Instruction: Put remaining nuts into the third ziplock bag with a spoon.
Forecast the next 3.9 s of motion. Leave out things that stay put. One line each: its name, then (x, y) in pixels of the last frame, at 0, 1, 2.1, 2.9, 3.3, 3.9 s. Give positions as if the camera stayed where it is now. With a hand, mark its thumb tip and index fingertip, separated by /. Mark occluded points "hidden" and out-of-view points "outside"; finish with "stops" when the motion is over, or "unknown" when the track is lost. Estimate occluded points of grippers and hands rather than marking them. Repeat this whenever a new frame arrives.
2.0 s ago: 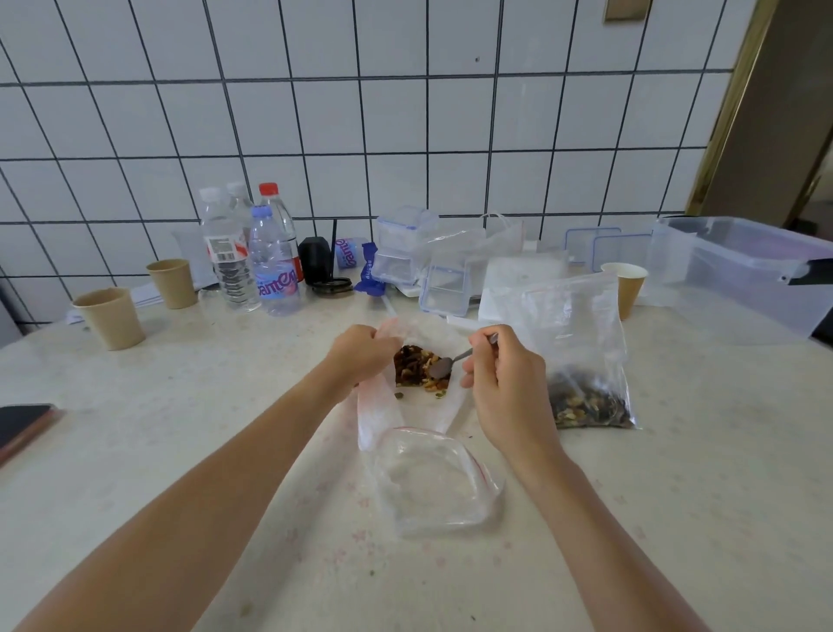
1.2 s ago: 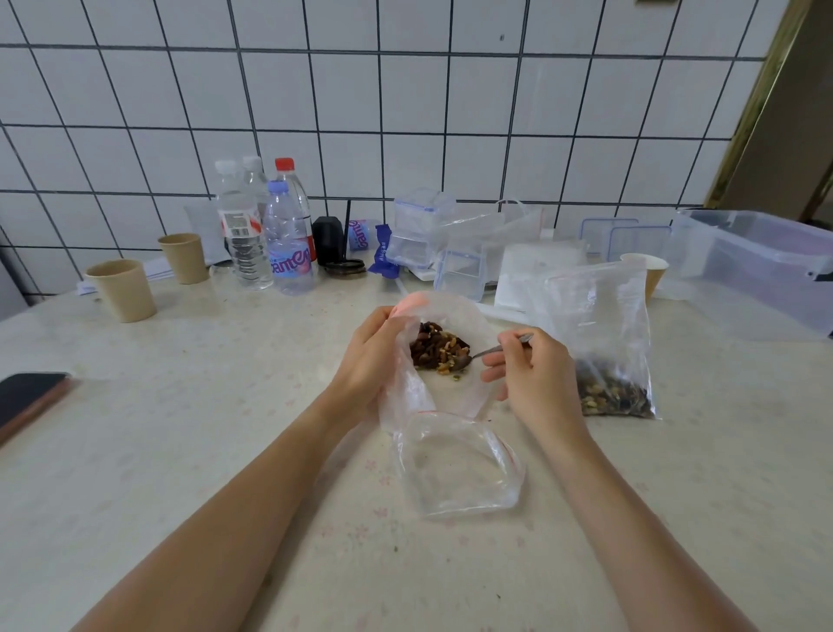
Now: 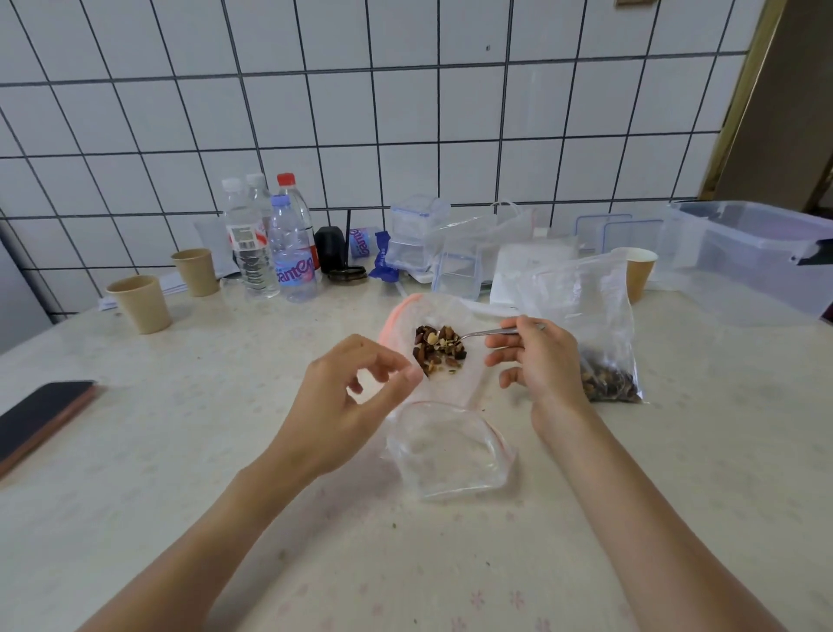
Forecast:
metal spoon: (484, 332) (471, 380) (482, 356) (464, 354) (478, 344) (486, 351)
clear ziplock bag with folded rim: (449, 450) (426, 437) (430, 441) stops
left hand: (417, 365)/(415, 373) (397, 413)/(395, 433) (408, 363)/(392, 347) (382, 331)/(377, 311) (393, 332)/(366, 315) (405, 418)/(393, 427)
right hand: (521, 323)/(499, 330) (491, 325)/(481, 360) (492, 336)/(481, 360) (478, 347)/(467, 353) (511, 333)/(491, 342) (525, 306)/(505, 333)

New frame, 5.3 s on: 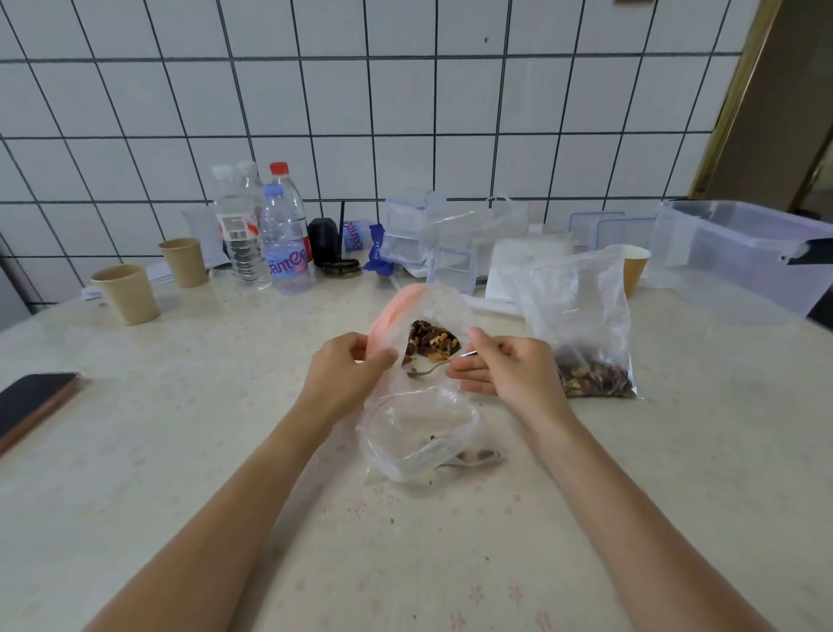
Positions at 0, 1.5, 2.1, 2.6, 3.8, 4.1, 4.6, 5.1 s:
metal spoon: (452, 358) (459, 347) (463, 328) (481, 362) (447, 298) (460, 319) (465, 322) (457, 327)
pink-edged plastic bag of nuts: (419, 343) (407, 337) (401, 342) (401, 342) (401, 342) (406, 353) (417, 341) (405, 342)
left hand: (395, 347)/(383, 346) (355, 318)/(357, 315) (355, 329)/(327, 299) (418, 409)/(365, 408) (418, 277)/(396, 276) (429, 313)/(417, 271) (450, 282)/(443, 286) (426, 287)/(425, 287)
right hand: (471, 330)/(458, 358) (469, 337)/(459, 341) (501, 314)/(481, 323) (521, 322)/(504, 339) (481, 264)/(471, 283) (480, 286)/(478, 306) (476, 307)/(469, 319) (479, 320)/(467, 323)

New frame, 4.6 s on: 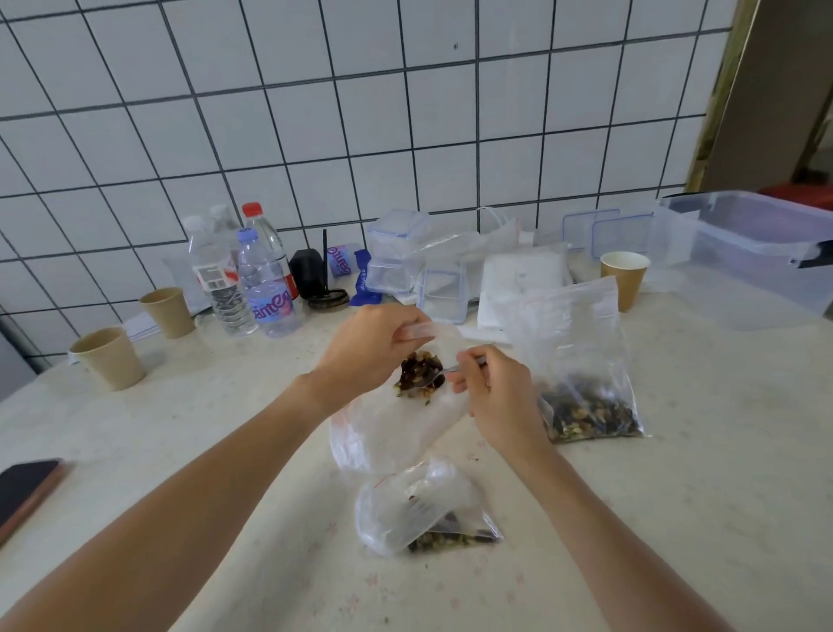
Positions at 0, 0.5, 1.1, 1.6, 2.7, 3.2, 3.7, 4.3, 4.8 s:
metal spoon: (454, 369) (447, 373) (449, 361) (463, 424) (438, 389) (454, 380) (435, 386) (435, 380) (442, 371)
pink-edged plastic bag of nuts: (404, 397) (392, 398) (390, 394) (390, 394) (390, 394) (405, 388) (401, 388) (391, 387) (379, 385)
left hand: (434, 328)/(427, 331) (409, 336)/(410, 332) (369, 371)/(360, 371) (393, 472)/(380, 510) (351, 365)/(315, 375) (380, 366)/(379, 364) (377, 360)/(368, 386) (368, 366)/(378, 374) (343, 356)/(332, 340)
right hand: (464, 353)/(458, 364) (469, 363)/(457, 367) (491, 341)/(469, 355) (483, 368)/(477, 397) (474, 347)/(464, 375) (477, 352)/(463, 374) (452, 361)/(444, 383) (451, 368)/(437, 379) (473, 354)/(455, 367)

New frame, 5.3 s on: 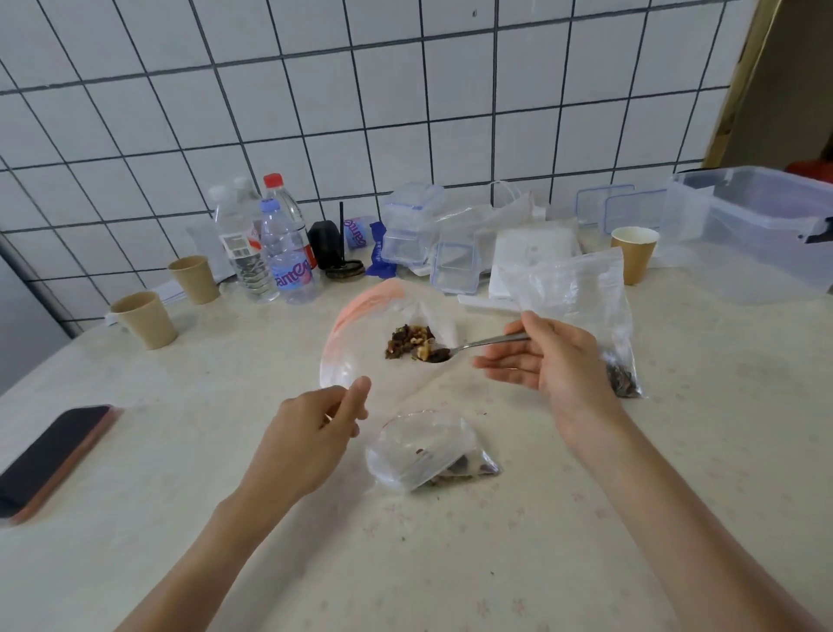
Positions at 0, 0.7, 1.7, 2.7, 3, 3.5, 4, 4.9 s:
metal spoon: (474, 344) (479, 441) (432, 325) (440, 342) (448, 338) (451, 329) (469, 419) (444, 367)
left hand: (364, 379)/(363, 423) (396, 425)/(383, 437) (369, 337)/(370, 348) (370, 323)/(385, 314) (349, 337)/(357, 322) (343, 341)/(316, 327) (381, 419)/(378, 443) (352, 367)/(316, 395)
right hand: (522, 314)/(502, 335) (502, 440)/(502, 435) (436, 307)/(439, 316) (465, 323)/(452, 339) (481, 318)/(466, 335) (489, 301)/(471, 322) (506, 376)/(489, 401) (492, 334)/(469, 355)

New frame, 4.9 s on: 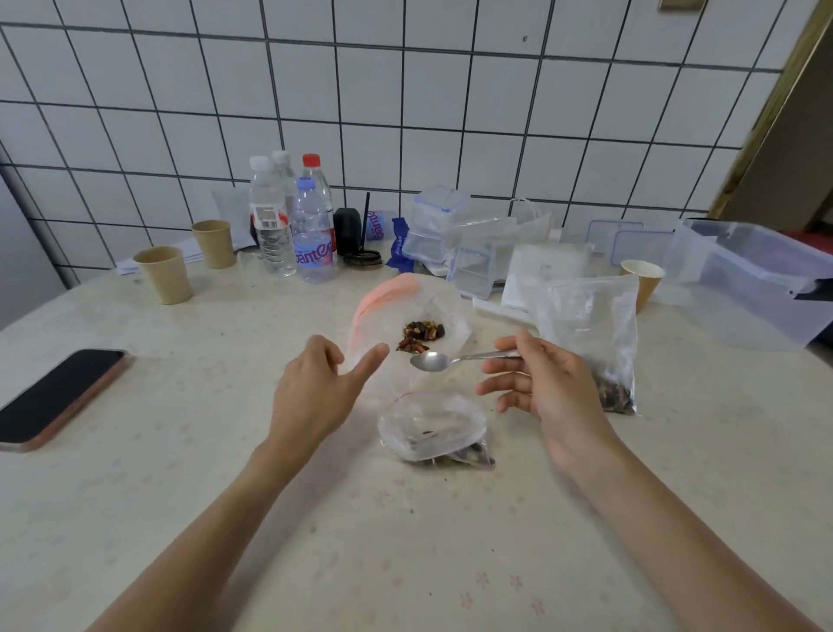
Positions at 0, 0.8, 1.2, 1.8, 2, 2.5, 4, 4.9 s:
metal spoon: (469, 357) (446, 341) (452, 341) (456, 335) (461, 333) (486, 387) (443, 348) (448, 337)
left hand: (382, 345)/(339, 368) (394, 372)/(389, 350) (381, 348)/(391, 340) (364, 336)/(368, 319) (380, 328)/(352, 302) (402, 368)/(374, 424) (387, 308)/(370, 314) (401, 319)/(400, 312)
right hand: (519, 333)/(493, 350) (464, 321)/(451, 339) (476, 328)/(462, 340) (490, 325)/(475, 333) (502, 320)/(487, 329) (537, 359)/(518, 376) (470, 320)/(456, 343) (474, 324)/(458, 335)

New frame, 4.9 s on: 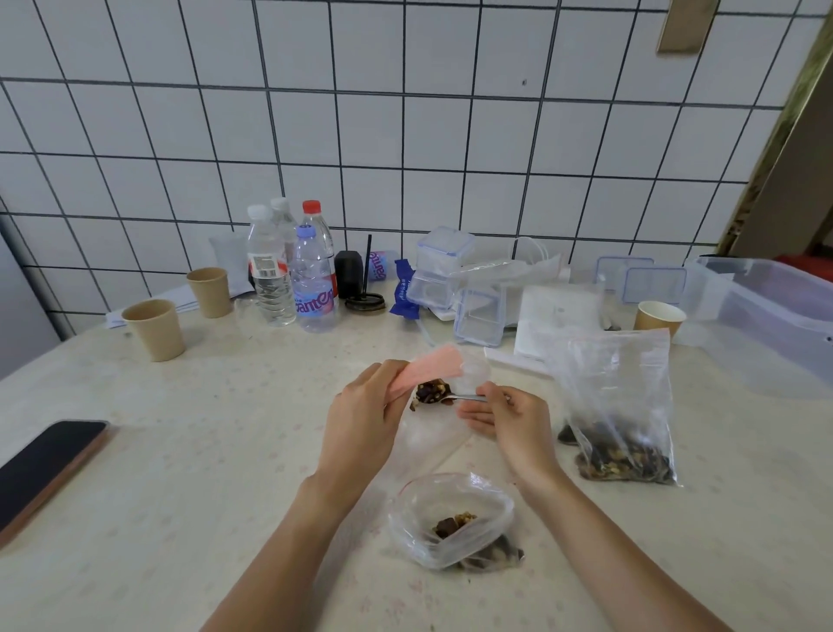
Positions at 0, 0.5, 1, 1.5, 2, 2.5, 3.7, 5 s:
metal spoon: (461, 397) (471, 401) (508, 421) (512, 535) (518, 492) (470, 418) (460, 411) (479, 408)
clear ziplock bag with folded rim: (453, 523) (453, 523) (453, 523) (468, 535) (452, 531) stops
left hand: (410, 382)/(409, 373) (398, 377)/(379, 347) (391, 392)/(389, 392) (426, 493)/(425, 514) (412, 486)/(400, 512) (399, 403)/(339, 396) (391, 408)/(387, 430) (405, 404)/(360, 383)
right hand: (489, 383)/(472, 395) (508, 385)/(487, 397) (563, 394)/(536, 414) (556, 542)/(532, 535) (580, 460)/(549, 473) (493, 405)/(486, 411) (478, 401)/(469, 405) (509, 406)/(495, 406)

